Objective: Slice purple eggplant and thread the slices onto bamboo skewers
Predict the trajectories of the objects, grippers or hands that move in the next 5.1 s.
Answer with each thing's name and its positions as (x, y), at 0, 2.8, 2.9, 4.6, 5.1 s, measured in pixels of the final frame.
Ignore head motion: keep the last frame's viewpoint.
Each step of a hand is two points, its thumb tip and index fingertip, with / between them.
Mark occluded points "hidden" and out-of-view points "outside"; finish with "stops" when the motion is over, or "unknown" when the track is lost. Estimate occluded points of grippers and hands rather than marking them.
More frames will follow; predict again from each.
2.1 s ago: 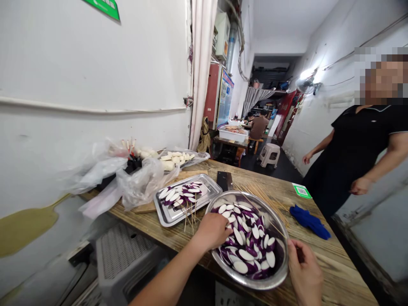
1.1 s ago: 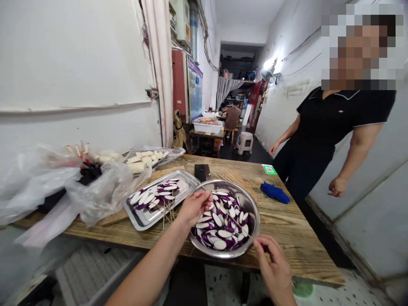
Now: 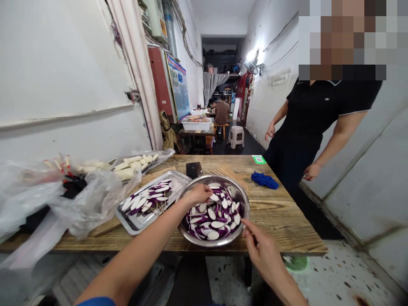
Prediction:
bamboo skewer: (243, 223) hidden (221, 221) (241, 225) (234, 229)
oval eggplant slice: (214, 197) (215, 197) (215, 197) (237, 212) (230, 216)
small eggplant slice: hidden hidden hidden (211, 196) (220, 192)

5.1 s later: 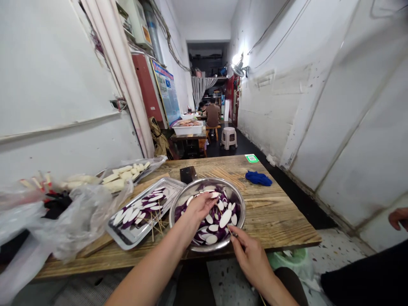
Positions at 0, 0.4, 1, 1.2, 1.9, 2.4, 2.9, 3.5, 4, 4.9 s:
bamboo skewer: (230, 230) (232, 227) (232, 227) (232, 227) (230, 228) (230, 230) (230, 231) (230, 230) (229, 228) (244, 220)
oval eggplant slice: (225, 218) (228, 216) (227, 216) (227, 216) (225, 217) (225, 219) (225, 219) (226, 218) (224, 215) (238, 207)
left hand: (213, 196)/(210, 192) (215, 195)/(212, 192) (214, 194)/(211, 192) (215, 195)/(212, 193) (215, 189)/(215, 191) (213, 193)/(216, 190) (212, 197)/(214, 194) (215, 198)/(215, 196) (218, 202)/(216, 201) (212, 202)/(210, 199)
right hand: (234, 239)/(228, 227) (235, 235)/(229, 225) (235, 236)/(228, 224) (235, 236)/(228, 223) (234, 237)/(227, 225) (234, 240)/(227, 226) (235, 239)/(227, 227) (234, 239)/(227, 227) (232, 235)/(225, 224) (244, 228)/(239, 217)

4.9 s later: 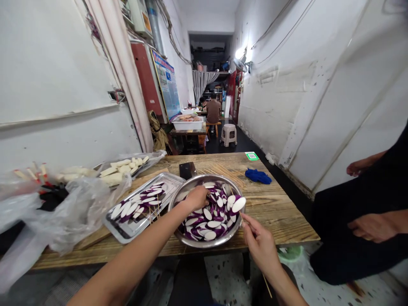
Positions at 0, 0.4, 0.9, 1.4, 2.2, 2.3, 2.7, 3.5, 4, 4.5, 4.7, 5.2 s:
bamboo skewer: (244, 218) (235, 222) (230, 226) (234, 226) (234, 226) (234, 226) (234, 226) (234, 228) (235, 227) (235, 227) (235, 227) (234, 224)
oval eggplant slice: (238, 205) (229, 209) (225, 214) (229, 212) (229, 213) (228, 214) (228, 215) (229, 216) (231, 215) (231, 215) (231, 216) (230, 212)
oval eggplant slice: hidden (219, 190) (209, 187) (215, 192) (216, 190) (217, 190) (218, 191) (218, 192) (219, 190) (220, 191) stops
left hand: (211, 199)/(210, 196) (217, 192)/(219, 188) (212, 191)/(214, 191) (213, 197)/(211, 190) (214, 194)/(214, 186) (215, 194)/(215, 188) (216, 193)/(216, 189) (215, 193)/(216, 190) (216, 193)/(217, 189) (218, 194)/(218, 190) (218, 194)/(218, 190) (221, 197)/(221, 192)
right hand: (244, 226)/(239, 215) (237, 230)/(232, 219) (232, 234)/(226, 223) (235, 234)/(230, 222) (236, 235)/(231, 222) (236, 235)/(230, 223) (236, 236)/(230, 224) (237, 237)/(231, 226) (238, 236)/(232, 224) (237, 236)/(231, 224) (237, 236)/(231, 224) (236, 233)/(230, 221)

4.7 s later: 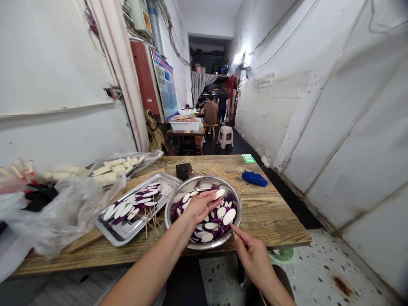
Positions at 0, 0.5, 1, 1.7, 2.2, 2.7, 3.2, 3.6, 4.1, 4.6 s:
bamboo skewer: (233, 228) (232, 225) (231, 221) (235, 223) (233, 220) (241, 215) (235, 223) (232, 223) (232, 226) (233, 227)
oval eggplant slice: (229, 217) (228, 213) (227, 209) (231, 212) (230, 209) (238, 203) (231, 211) (228, 213) (229, 216) (229, 216)
oval eggplant slice: (219, 194) (221, 195) (219, 192) (222, 191) (223, 193) (232, 187) (223, 198) (221, 199) (220, 201) (220, 202)
oval eggplant slice: hidden hidden hidden hidden hidden hidden (204, 191) (216, 188) (217, 192) (217, 192)
left hand: (217, 195)/(217, 191) (219, 198)/(219, 193) (216, 193)/(217, 189) (218, 194)/(218, 190) (219, 197)/(219, 192) (204, 191)/(204, 191) (209, 196)/(206, 195) (213, 192)/(213, 187) (215, 193)/(215, 190) (214, 193)/(213, 191)
right hand: (235, 237)/(229, 226) (234, 234)/(228, 222) (233, 232)/(228, 219) (239, 235)/(232, 220) (236, 231)/(230, 218) (243, 226)/(240, 214) (239, 232)/(233, 221) (236, 234)/(231, 223) (236, 235)/(230, 225) (237, 236)/(230, 226)

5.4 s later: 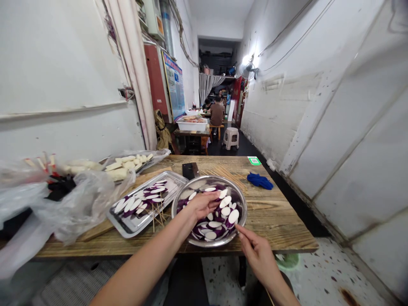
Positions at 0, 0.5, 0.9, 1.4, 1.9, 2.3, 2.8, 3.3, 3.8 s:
bamboo skewer: (237, 226) (237, 225) (238, 225) (235, 222) (229, 218) (226, 221) (230, 221) (228, 222) (225, 227)
oval eggplant slice: (233, 217) (233, 215) (234, 215) (232, 211) (226, 201) (220, 202) (226, 204) (224, 206) (220, 210)
oval eggplant slice: (225, 201) (225, 200) (226, 201) (225, 199) (220, 189) (215, 189) (218, 186) (216, 187) (212, 192)
oval eggplant slice: (223, 194) (223, 193) (224, 194) (222, 192) (218, 183) (213, 183) (215, 180) (213, 181) (209, 185)
left hand: (221, 195)/(220, 193) (221, 196)/(220, 194) (222, 196)/(221, 195) (221, 192)/(220, 192) (223, 206)/(221, 207) (219, 202)/(216, 203) (219, 199)/(220, 200) (220, 196)/(218, 196) (209, 192)/(210, 192)
right hand: (240, 236)/(234, 227) (241, 235)/(234, 225) (242, 236)/(235, 225) (239, 231)/(234, 221) (229, 228)/(227, 222) (230, 239)/(228, 229) (232, 232)/(228, 223) (231, 234)/(226, 225) (229, 236)/(224, 230)

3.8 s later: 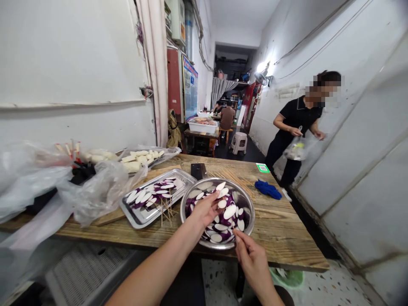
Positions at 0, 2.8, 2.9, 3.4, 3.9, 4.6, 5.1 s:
bamboo skewer: hidden hidden hidden (261, 184) (262, 201) (278, 216) (250, 234)
left hand: (220, 193)/(220, 193) (210, 192)/(211, 190) (215, 197)/(216, 194) (234, 215)/(233, 209) (230, 218)/(231, 208) (242, 209)/(240, 207) (229, 184)/(230, 183)
right hand: (238, 239)/(232, 233) (247, 184)/(249, 181) (247, 184)/(249, 182) (261, 183)/(258, 185) (272, 231)/(268, 227) (278, 249)/(271, 242) (258, 260)/(251, 241)

